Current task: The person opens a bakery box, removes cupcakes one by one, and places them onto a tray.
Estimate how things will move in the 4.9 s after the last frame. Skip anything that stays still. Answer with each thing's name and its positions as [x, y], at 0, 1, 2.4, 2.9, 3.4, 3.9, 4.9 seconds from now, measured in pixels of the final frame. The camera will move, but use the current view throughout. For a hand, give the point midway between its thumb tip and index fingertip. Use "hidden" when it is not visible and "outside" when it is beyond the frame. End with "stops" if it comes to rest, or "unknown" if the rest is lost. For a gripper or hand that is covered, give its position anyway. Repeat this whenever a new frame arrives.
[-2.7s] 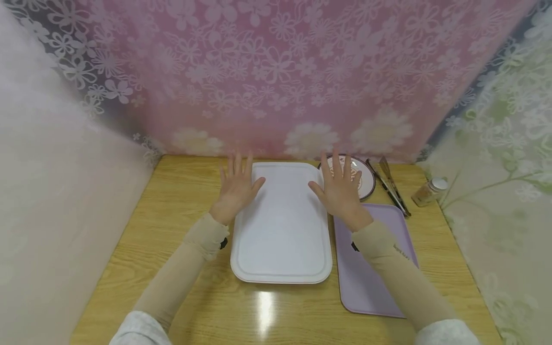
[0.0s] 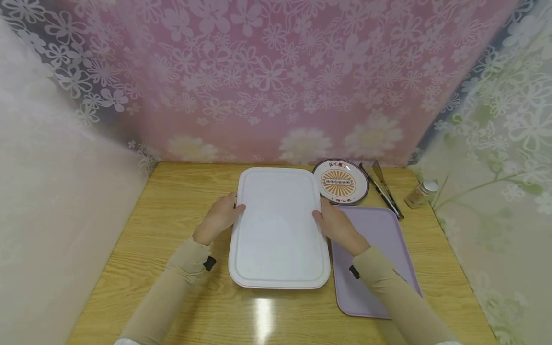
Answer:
white rectangular box lid: [279, 226] [270, 210] [247, 201] [232, 201] [211, 207] [189, 211] [173, 221]
left hand: [249, 200] [241, 187] [215, 179] [200, 180] [179, 184] [156, 189] [139, 201]
right hand: [324, 203] [315, 190] [288, 188] [273, 190] [252, 198] [229, 203] [211, 220]

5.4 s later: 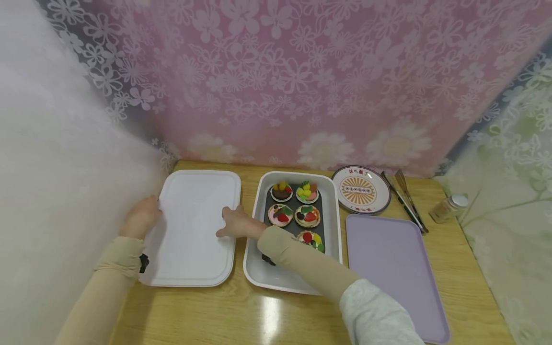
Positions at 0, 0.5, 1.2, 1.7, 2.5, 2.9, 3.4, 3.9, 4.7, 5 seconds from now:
left hand: [165, 207] [166, 211] [169, 213] [171, 214] [180, 195] [228, 177] [263, 183] [269, 191] stops
right hand: [227, 225] [225, 226] [224, 226] [225, 226] [234, 200] [286, 178] [309, 187] [309, 190] stops

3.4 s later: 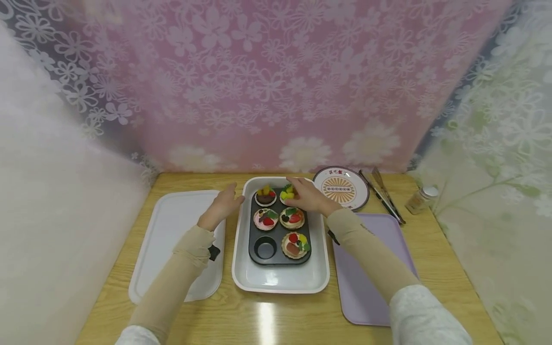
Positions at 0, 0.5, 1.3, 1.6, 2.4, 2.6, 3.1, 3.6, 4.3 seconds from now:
cupcake with yellow and green fruit: [290, 196] [290, 196] [289, 195] [290, 195] [291, 191] [295, 186] [316, 184] [337, 195] [346, 214]
right hand: [291, 189] [291, 192] [292, 195] [292, 196] [294, 191] [297, 186] [316, 183] [337, 194] [346, 213]

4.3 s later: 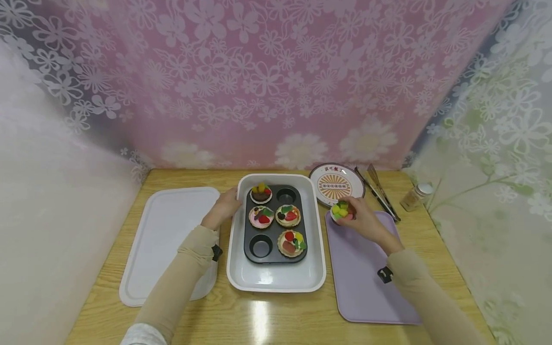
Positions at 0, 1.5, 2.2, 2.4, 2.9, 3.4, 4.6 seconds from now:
cream cupcake with strawberry and dark berries: [288, 216] [288, 216] [288, 216] [288, 216] [288, 216] [287, 215] [290, 205]
right hand: [343, 211] [344, 205] [300, 194] [292, 201] [289, 213] [288, 214] [291, 205]

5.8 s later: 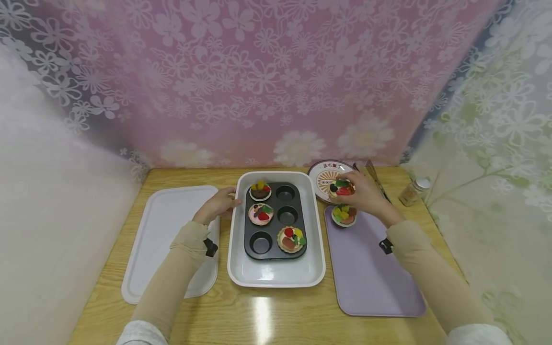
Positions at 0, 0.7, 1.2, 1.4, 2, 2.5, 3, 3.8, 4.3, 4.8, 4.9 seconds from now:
cream cupcake with strawberry and dark berries: [342, 189] [375, 204] [377, 213] stops
right hand: [341, 188] [375, 201] [377, 209] [378, 211] [372, 197] [320, 201] [298, 223] [286, 241] stops

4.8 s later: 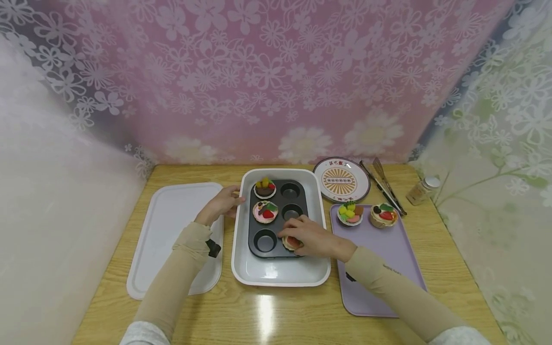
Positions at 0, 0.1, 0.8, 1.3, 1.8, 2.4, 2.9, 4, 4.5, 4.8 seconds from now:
cupcake with red berries and brown topping: [294, 240] [294, 239] [295, 239] [295, 231] [316, 215] [349, 222] [356, 237] [353, 244] stops
right hand: [291, 245] [292, 244] [293, 244] [293, 235] [314, 217] [347, 223] [352, 236] [348, 243] [347, 224] [332, 205]

